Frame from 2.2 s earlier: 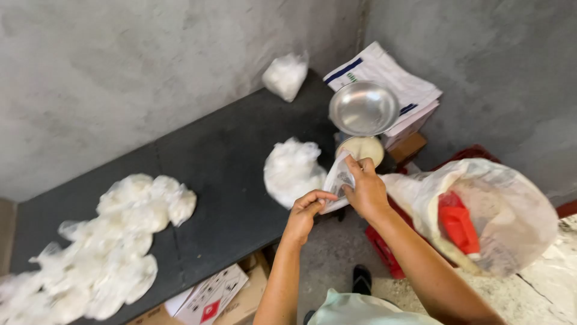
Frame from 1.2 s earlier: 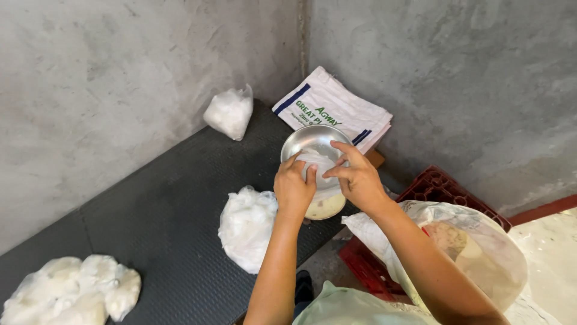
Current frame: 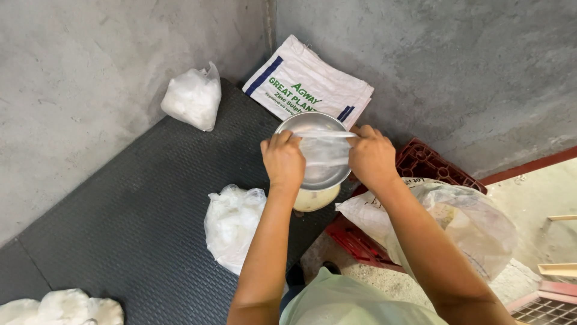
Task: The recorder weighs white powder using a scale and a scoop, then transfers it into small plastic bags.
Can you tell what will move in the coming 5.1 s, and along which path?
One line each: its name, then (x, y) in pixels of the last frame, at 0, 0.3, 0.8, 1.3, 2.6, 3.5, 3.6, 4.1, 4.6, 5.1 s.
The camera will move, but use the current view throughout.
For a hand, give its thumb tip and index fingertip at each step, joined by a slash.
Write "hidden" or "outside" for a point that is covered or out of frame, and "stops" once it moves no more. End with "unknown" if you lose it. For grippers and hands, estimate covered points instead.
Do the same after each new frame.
small clear plastic bag: (323, 152) (317, 153) (318, 163) (321, 159) (327, 162) stops
red plastic scoop: (432, 225) (432, 225) (432, 225) (432, 225) (445, 234) (455, 240) (451, 235) (452, 229) (457, 232) (496, 256)
left hand: (296, 144)/(299, 139) (295, 163)/(295, 155) (295, 175)/(301, 162) (318, 178)/(322, 158) (417, 224)/(397, 205) (441, 222)/(437, 191) (451, 226)/(467, 198) (440, 217)/(457, 195) (440, 220)/(453, 197) (444, 228)/(455, 203)
right hand: (357, 148)/(349, 138) (346, 160)/(339, 143) (347, 162)/(332, 149) (342, 167)/(335, 147) (465, 251)/(465, 239) (464, 252)/(472, 253) (459, 251)/(467, 250) (457, 240)/(466, 240) (464, 242)/(473, 240) (522, 278)/(528, 273)

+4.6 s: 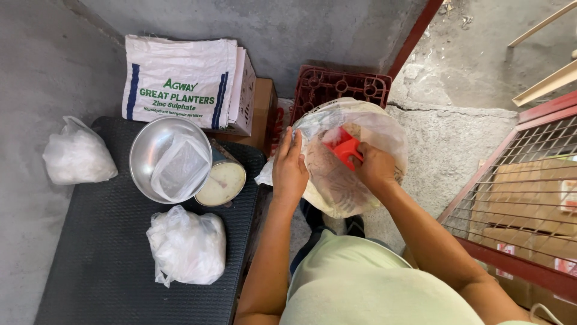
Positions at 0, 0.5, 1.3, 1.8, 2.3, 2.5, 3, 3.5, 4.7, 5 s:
small clear plastic bag: (179, 166) (179, 166) (179, 166) (169, 170) (170, 155) stops
red plastic scoop: (345, 148) (366, 176) (162, 233) (99, 218) (100, 221) (147, 220) (328, 196) (364, 189) (334, 160) (334, 160)
left hand: (302, 157)/(299, 130) (299, 167)/(290, 141) (170, 204)/(154, 189) (152, 195)/(139, 182) (144, 198)/(126, 181) (153, 201)/(131, 185) (264, 187)/(250, 170) (312, 183)/(291, 158) (301, 186)/(294, 155) (303, 187)/(296, 157)
right hand: (351, 157)/(359, 150) (382, 174)/(389, 165) (220, 187)/(224, 171) (163, 181)/(162, 166) (183, 183)/(182, 165) (220, 184)/(230, 174) (355, 174)/(366, 174) (368, 188)/(376, 181) (339, 171)/(346, 165) (339, 171)/(347, 165)

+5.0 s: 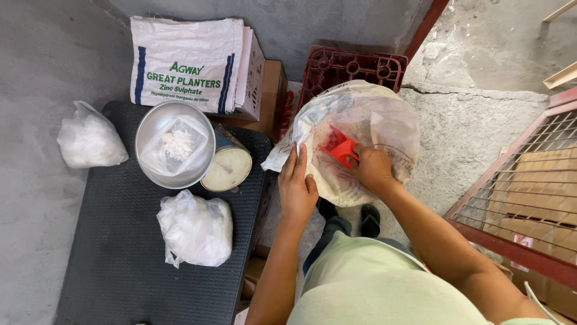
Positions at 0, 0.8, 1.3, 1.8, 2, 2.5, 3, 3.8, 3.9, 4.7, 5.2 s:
red plastic scoop: (341, 148) (364, 168) (277, 179) (175, 168) (164, 163) (147, 168) (147, 169) (297, 154) (335, 146) (353, 162) (346, 150)
left hand: (309, 176)/(301, 145) (300, 185)/(282, 164) (227, 213)/(196, 196) (181, 196)/(149, 182) (182, 192)/(154, 178) (178, 193)/(150, 178) (174, 198)/(147, 182) (280, 190)/(241, 169) (303, 184)/(268, 161) (323, 170)/(289, 155) (307, 165)/(289, 153)
right hand: (347, 159)/(355, 153) (387, 182)/(393, 171) (306, 186)/(312, 173) (190, 169)/(187, 152) (176, 166)/(179, 153) (160, 172)/(164, 170) (167, 165)/(166, 165) (318, 159)/(324, 158) (359, 153)/(365, 152) (362, 169)/(366, 158) (355, 161)/(364, 154)

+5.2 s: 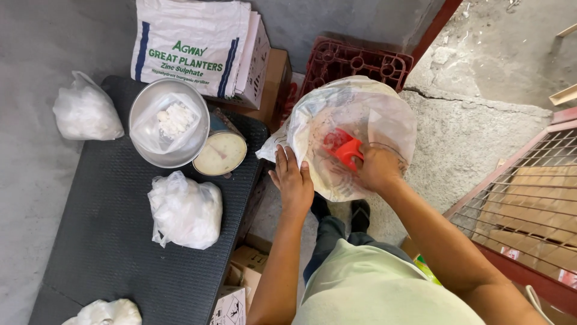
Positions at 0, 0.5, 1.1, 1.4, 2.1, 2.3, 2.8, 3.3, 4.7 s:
red plastic scoop: (344, 149) (333, 140) (346, 151) (359, 156) (256, 171) (205, 161) (151, 149) (149, 152) (332, 169)
left hand: (304, 162)/(287, 148) (304, 160)/(288, 146) (304, 163)/(287, 148) (301, 164)/(280, 150) (206, 187)/(174, 175) (171, 185)/(137, 175) (168, 171)/(148, 157) (159, 182)/(135, 166) (300, 167)/(286, 153)
right hand: (353, 160)/(362, 154) (338, 152)/(348, 147) (357, 165)/(364, 159) (378, 171)/(385, 161) (281, 178)/(291, 165) (224, 164)/(231, 147) (165, 153)/(166, 142) (171, 160)/(169, 144) (339, 169)/(346, 162)

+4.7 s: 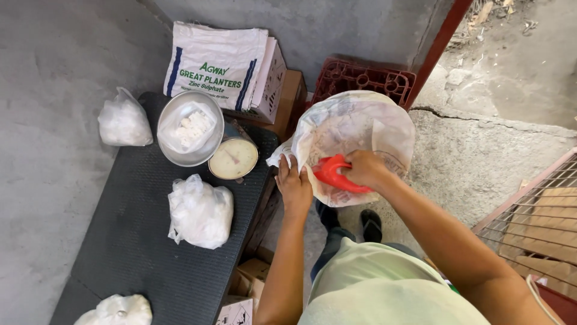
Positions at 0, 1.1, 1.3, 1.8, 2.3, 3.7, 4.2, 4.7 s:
red plastic scoop: (335, 172) (351, 150) (343, 145) (338, 143) (345, 151) (217, 196) (174, 153) (160, 140)
left hand: (305, 169)/(293, 156) (304, 159)/(292, 146) (305, 159)/(292, 146) (305, 160)/(292, 148) (310, 167)/(291, 150) (179, 240)/(154, 227) (181, 187)/(160, 176) (182, 169)/(167, 159)
right hand: (342, 173)/(349, 167) (355, 162)/(365, 157) (346, 156)/(354, 152) (345, 156)/(354, 154) (357, 166)/(366, 159) (236, 208)/(247, 205) (188, 156)/(185, 142) (177, 143)/(181, 142)

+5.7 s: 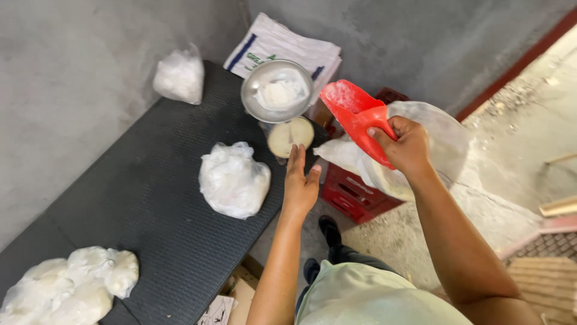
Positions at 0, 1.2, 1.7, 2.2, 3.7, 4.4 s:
red plastic scoop: (359, 118) (459, 170) (434, 169) (406, 163) (413, 153) (442, 146)
left hand: (317, 167)/(301, 144) (400, 133)/(386, 120) (390, 150)/(373, 130) (389, 150)/(383, 134) (395, 147)/(385, 126) (389, 147)/(374, 128)
right hand: (372, 131)/(382, 137) (473, 181)/(477, 184) (443, 180)/(448, 178) (413, 168)/(419, 169) (422, 165)/(428, 164) (463, 157)/(472, 160)

